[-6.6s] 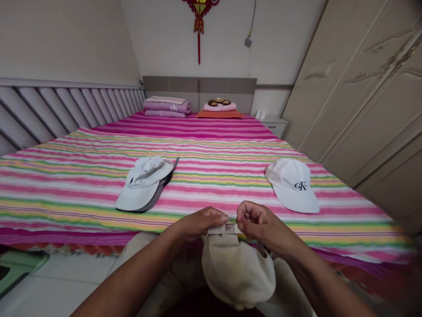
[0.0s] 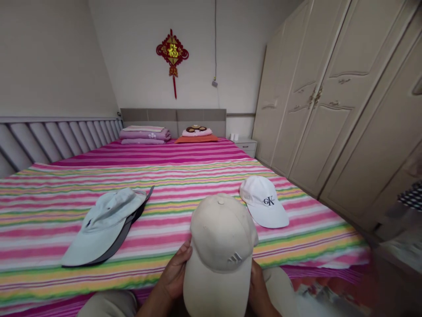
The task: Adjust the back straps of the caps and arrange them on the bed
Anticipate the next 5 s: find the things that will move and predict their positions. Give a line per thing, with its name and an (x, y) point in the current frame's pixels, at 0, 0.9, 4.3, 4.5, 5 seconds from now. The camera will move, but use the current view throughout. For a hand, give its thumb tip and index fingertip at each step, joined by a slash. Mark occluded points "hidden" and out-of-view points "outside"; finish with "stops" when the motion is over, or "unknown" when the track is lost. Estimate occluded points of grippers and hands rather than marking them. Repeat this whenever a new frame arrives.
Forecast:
beige baseball cap: (220, 253) (227, 197) (218, 207) stops
pale blue cap with polo logo: (104, 224) (104, 224) (146, 216) (173, 246) (183, 253)
left hand: (194, 251)/(196, 234) (215, 204)/(211, 198) (132, 266)/(129, 247) (161, 303)/(164, 281) (148, 270)/(162, 265)

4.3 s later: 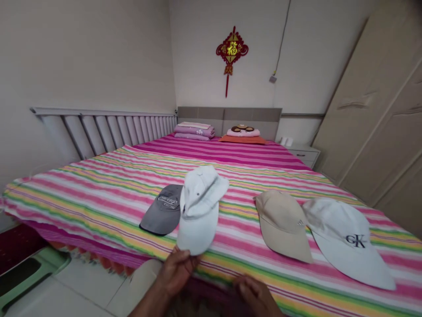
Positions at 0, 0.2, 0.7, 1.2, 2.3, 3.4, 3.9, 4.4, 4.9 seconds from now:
pale blue cap with polo logo: (200, 207) (224, 246) (235, 258) (243, 280) outside outside outside outside outside
left hand: (191, 251)/(188, 231) (214, 299)/(216, 278) (202, 259)/(214, 261) (201, 231)/(213, 236) (223, 257)/(227, 252) (234, 264)/(236, 261) (250, 271)/(246, 263) (248, 279)/(245, 262) (228, 253)/(234, 253)
right hand: (243, 270)/(233, 278) (254, 226)/(239, 224) (257, 247)/(247, 236) (286, 270)/(273, 252) (298, 310)/(278, 294) (288, 293)/(279, 293) (249, 275)/(255, 277) (252, 263)/(254, 277) (256, 265)/(260, 287)

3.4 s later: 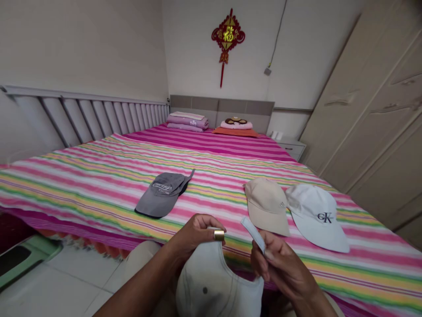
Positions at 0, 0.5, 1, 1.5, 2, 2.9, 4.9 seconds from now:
pale blue cap with polo logo: (216, 284) (222, 278) (222, 282) (215, 283) (213, 285) (217, 288) (216, 297)
left hand: (224, 233)/(225, 231) (236, 237)/(233, 232) (234, 243)/(233, 231) (218, 225)/(224, 226) (218, 225)/(223, 227) (226, 234)/(227, 230) (215, 228)/(227, 242)
right hand: (265, 249)/(259, 251) (235, 239)/(241, 242) (238, 230)/(240, 242) (241, 232)/(244, 249) (236, 235)/(239, 251) (232, 235)/(236, 251) (232, 244)/(239, 258)

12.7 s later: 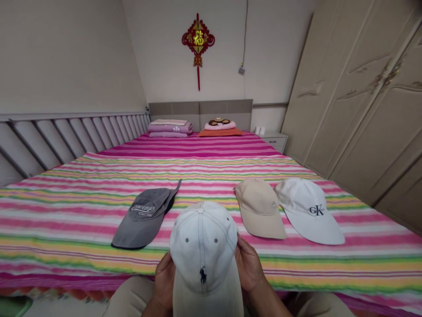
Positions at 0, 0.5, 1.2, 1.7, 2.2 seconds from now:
pale blue cap with polo logo: (204, 260) (208, 247) (218, 202) stops
left hand: (179, 251)/(187, 247) (190, 236)/(193, 231) (205, 189)/(207, 188) (208, 194)/(208, 194) (208, 192)/(210, 194)
right hand: (234, 233)/(225, 230) (233, 224)/(226, 220) (230, 220)/(229, 216) (227, 218)/(236, 214) (230, 218)/(238, 215)

